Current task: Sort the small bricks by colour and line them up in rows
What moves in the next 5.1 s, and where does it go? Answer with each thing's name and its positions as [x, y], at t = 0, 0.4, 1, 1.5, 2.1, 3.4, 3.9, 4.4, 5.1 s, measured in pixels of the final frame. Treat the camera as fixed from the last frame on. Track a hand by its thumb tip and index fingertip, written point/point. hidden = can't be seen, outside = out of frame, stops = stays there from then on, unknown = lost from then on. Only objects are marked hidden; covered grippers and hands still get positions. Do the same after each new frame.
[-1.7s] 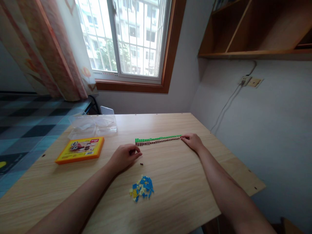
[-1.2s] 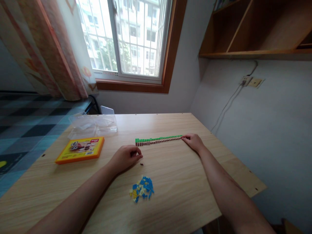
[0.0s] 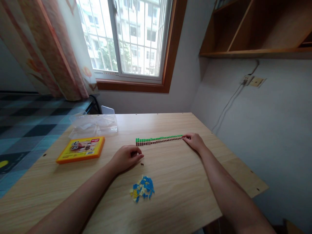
small brown brick: [142, 164] [142, 164] [142, 164] [145, 165] [183, 142] [184, 137] [183, 138] [183, 138] hidden
small brown brick: hidden hidden hidden hidden hidden hidden [143, 163] [160, 157] [185, 137]
left hand: [142, 155]/[140, 158] [142, 156]/[141, 158] [138, 161]/[141, 161] [139, 165]/[143, 165] [139, 162]/[141, 164] [140, 162]/[142, 164] [139, 159]/[142, 160] stops
right hand: [184, 138]/[182, 138] [184, 138]/[182, 138] [160, 156]/[155, 156] [151, 168]/[147, 168] [185, 144]/[183, 145] [184, 137]/[182, 136] [151, 167]/[145, 165] [163, 157]/[161, 159] [187, 138]/[185, 137]

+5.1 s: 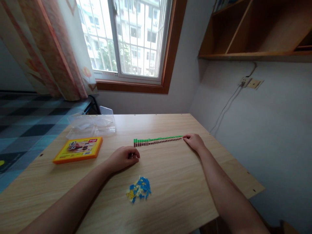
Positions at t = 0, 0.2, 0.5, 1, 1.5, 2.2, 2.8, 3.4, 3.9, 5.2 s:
left hand: [137, 160]/[138, 160] [136, 159]/[138, 160] [136, 160]/[138, 160] [137, 160]/[138, 160] [138, 162]/[137, 162] [140, 166]/[138, 165] [134, 183]/[130, 178] [134, 186]/[127, 182] stops
right hand: [185, 139]/[183, 138] [184, 138]/[182, 138] [185, 138]/[182, 138] [185, 138]/[182, 138] [165, 149]/[162, 149] [145, 162]/[154, 163] [148, 179]/[157, 175] [151, 181]/[158, 177] [149, 184]/[158, 177] [147, 177]/[157, 176]

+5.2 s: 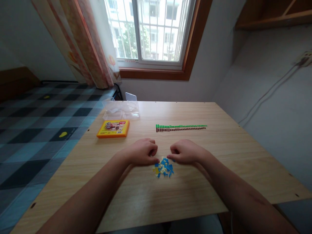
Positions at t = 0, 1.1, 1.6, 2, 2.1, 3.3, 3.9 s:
left hand: [157, 162]/[151, 158] [160, 160]/[152, 158] [159, 155]/[153, 157] [162, 156]/[152, 158] [161, 157]/[152, 158] [159, 160]/[151, 158] [156, 165]/[151, 157]

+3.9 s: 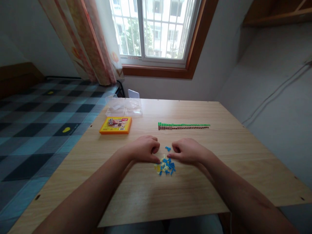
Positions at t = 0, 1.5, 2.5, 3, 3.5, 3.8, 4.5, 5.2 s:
left hand: [157, 163]/[153, 155] [162, 147]/[155, 149] [164, 156]/[158, 153] [165, 155]/[158, 153] [165, 155]/[158, 153] [163, 158]/[156, 153] [163, 158]/[154, 155] [162, 152]/[155, 152]
right hand: [168, 157]/[178, 155] [170, 158]/[179, 155] [167, 155]/[177, 155] [167, 156]/[177, 156] [169, 158]/[177, 156] [170, 156]/[179, 156] [170, 157]/[164, 158] [172, 162]/[166, 165]

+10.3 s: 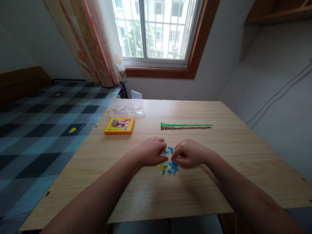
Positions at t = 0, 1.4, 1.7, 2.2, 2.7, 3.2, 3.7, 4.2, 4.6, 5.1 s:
bunch of small blue bricks: [172, 162] [173, 160] [173, 159] [172, 157] [173, 156] [173, 155] [172, 153] [171, 150] stops
left hand: [165, 159]/[160, 156] [168, 158]/[158, 156] [168, 158]/[158, 156] [168, 157]/[158, 156] [168, 157]/[158, 156] [167, 156]/[158, 156] [171, 160]/[161, 159] [171, 154]/[163, 156] [167, 149]/[159, 153] [166, 150]/[158, 154]
right hand: [178, 160]/[173, 164] [177, 158]/[173, 161] [179, 156]/[175, 158] [177, 171]/[182, 166] [177, 156]/[184, 154] [181, 163]/[188, 158] [180, 163]/[187, 158] [174, 153]/[181, 154] [174, 164]/[183, 162] [175, 164]/[183, 163]

